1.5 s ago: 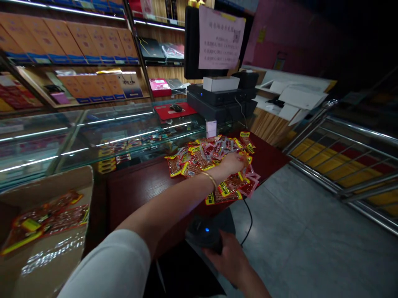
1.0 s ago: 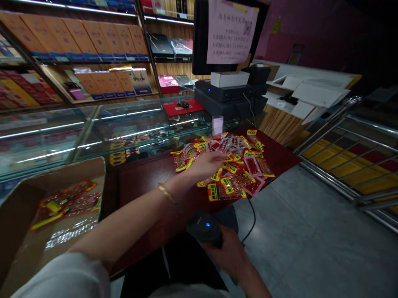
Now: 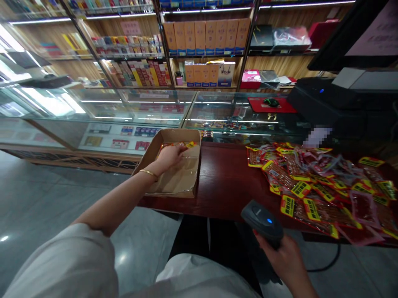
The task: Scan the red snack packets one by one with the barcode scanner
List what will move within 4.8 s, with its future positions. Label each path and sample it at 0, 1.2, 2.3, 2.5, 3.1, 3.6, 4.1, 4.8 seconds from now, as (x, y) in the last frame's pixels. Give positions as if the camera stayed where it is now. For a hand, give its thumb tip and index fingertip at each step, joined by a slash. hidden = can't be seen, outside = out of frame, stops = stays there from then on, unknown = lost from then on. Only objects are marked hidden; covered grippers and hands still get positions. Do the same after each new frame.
black handheld barcode scanner: (262, 222) (263, 223) (284, 233) (280, 229) (266, 216) (265, 223) (268, 220) (268, 229)
red and yellow snack packet: (185, 147) (227, 181) (297, 149) (295, 156) stops
red and yellow snack packet: (177, 146) (177, 146) (177, 146) (177, 146) (177, 146) (177, 145) (218, 181) (222, 184)
left hand: (182, 154)/(184, 153) (226, 184)/(231, 177) (301, 144)/(302, 142) (283, 161)/(282, 155) (172, 160)/(171, 155) (178, 152)/(176, 149) (216, 184)/(221, 175) (221, 187)/(225, 178)
right hand: (255, 232)/(255, 230) (262, 234)/(257, 227) (282, 244)/(277, 238) (277, 240)/(273, 235) (261, 227)/(260, 219) (260, 235)/(260, 231) (263, 231)/(261, 227) (265, 241)/(261, 235)

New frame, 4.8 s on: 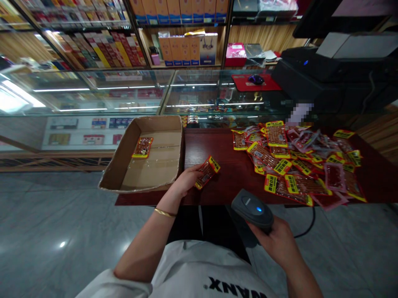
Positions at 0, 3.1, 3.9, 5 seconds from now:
black handheld barcode scanner: (252, 209) (249, 205) (258, 201) (248, 206)
red and yellow snack packet: (207, 172) (298, 134) stops
red and yellow snack packet: (142, 147) (167, 148) (208, 170) (206, 169)
left hand: (206, 176)/(210, 166) (172, 156)/(169, 147) (206, 167)/(210, 164) (197, 163)/(206, 162)
right hand: (249, 221)/(246, 216) (245, 216)/(244, 210) (250, 212)/(249, 210) (244, 216)/(242, 219)

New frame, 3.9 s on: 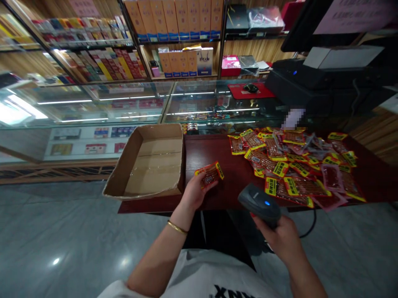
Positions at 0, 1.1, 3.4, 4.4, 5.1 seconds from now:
black handheld barcode scanner: (259, 204) (250, 209) (223, 154) stops
red and yellow snack packet: (210, 175) (208, 174) (294, 135) (294, 133) (316, 82)
bunch of red and yellow snack packets: hidden (302, 148) (301, 145) (301, 145) (313, 108)
left hand: (208, 172)/(211, 168) (198, 168)/(207, 167) (308, 149)/(289, 132) (299, 148)/(289, 133) (308, 111)/(302, 85)
right hand: (252, 215)/(251, 214) (247, 219)/(245, 222) (314, 140)/(317, 139) (309, 133)/(310, 133) (342, 86)/(357, 78)

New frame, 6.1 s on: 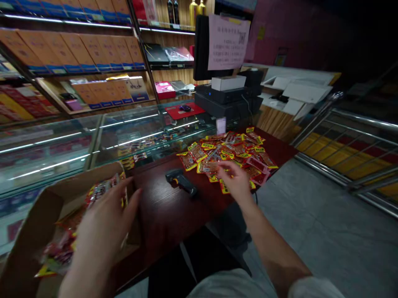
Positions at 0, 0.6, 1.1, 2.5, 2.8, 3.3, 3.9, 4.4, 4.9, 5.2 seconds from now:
bunch of red and yellow snack packets: (239, 172) (240, 171) (241, 171) (250, 162) (236, 155) (138, 124) (109, 220) (75, 229) stops
left hand: (140, 193)/(137, 179) (232, 187)/(236, 166) (236, 187)/(238, 169) (216, 168)/(225, 161) (208, 157)/(214, 149) (121, 155)/(114, 143) (83, 231)/(69, 208) (209, 172)/(204, 147) (215, 169)/(217, 149) (213, 158)/(217, 148)
right hand: (218, 168)/(214, 163) (260, 177)/(249, 163) (266, 167)/(256, 159) (273, 166)/(271, 167) (253, 160)/(252, 165) (180, 134)/(182, 135) (125, 198)/(123, 192) (223, 164)/(222, 142) (226, 164)/(219, 147) (226, 160)/(218, 146)

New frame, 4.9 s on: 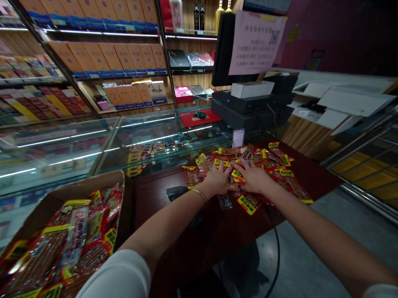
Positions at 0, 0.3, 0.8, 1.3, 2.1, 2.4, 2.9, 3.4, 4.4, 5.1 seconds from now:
bunch of red and yellow snack packets: (231, 168) (232, 168) (233, 168) (223, 165) (30, 271) (45, 268) (55, 256) stops
bunch of red and pink snack packets: hidden hidden hidden hidden (206, 187) (206, 187) (206, 187) (204, 182) (209, 177) (210, 180)
left hand: (227, 192)/(231, 167) (225, 177)/(231, 165) (225, 176)/(231, 168) (209, 173)/(218, 156) outside/(21, 267) outside/(38, 269) outside (169, 183)/(167, 181) (204, 177)/(189, 164) (204, 181)/(194, 171)
right hand: (241, 186)/(233, 165) (241, 182)/(233, 164) (246, 173)/(234, 167) (242, 161)/(228, 155) (74, 245)/(49, 230) (82, 266)/(55, 231) (100, 219)/(82, 208) (202, 180)/(206, 162) (214, 168)/(216, 162) (220, 201)/(210, 173)

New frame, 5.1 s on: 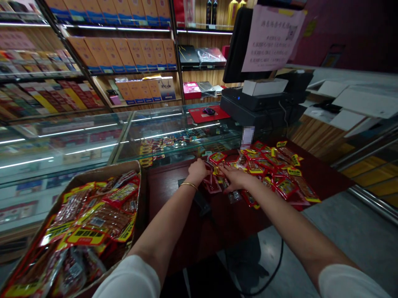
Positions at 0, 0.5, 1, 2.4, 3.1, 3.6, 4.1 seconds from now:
bunch of red and pink snack packets: (217, 174) (218, 173) (224, 170) (106, 197) stops
bunch of red snack packets: (274, 171) (274, 171) (274, 171) (274, 171) (266, 174) (262, 173) (259, 175)
left hand: (212, 174)/(203, 164) (214, 170)/(213, 168) (223, 172)/(219, 166) (185, 200)/(184, 195) unknown
right hand: (227, 194)/(218, 167) (224, 173)/(225, 168) (224, 170)/(225, 165) (205, 163)/(207, 157) (291, 168)/(305, 165) (265, 164)/(286, 161) (257, 165)/(259, 162)

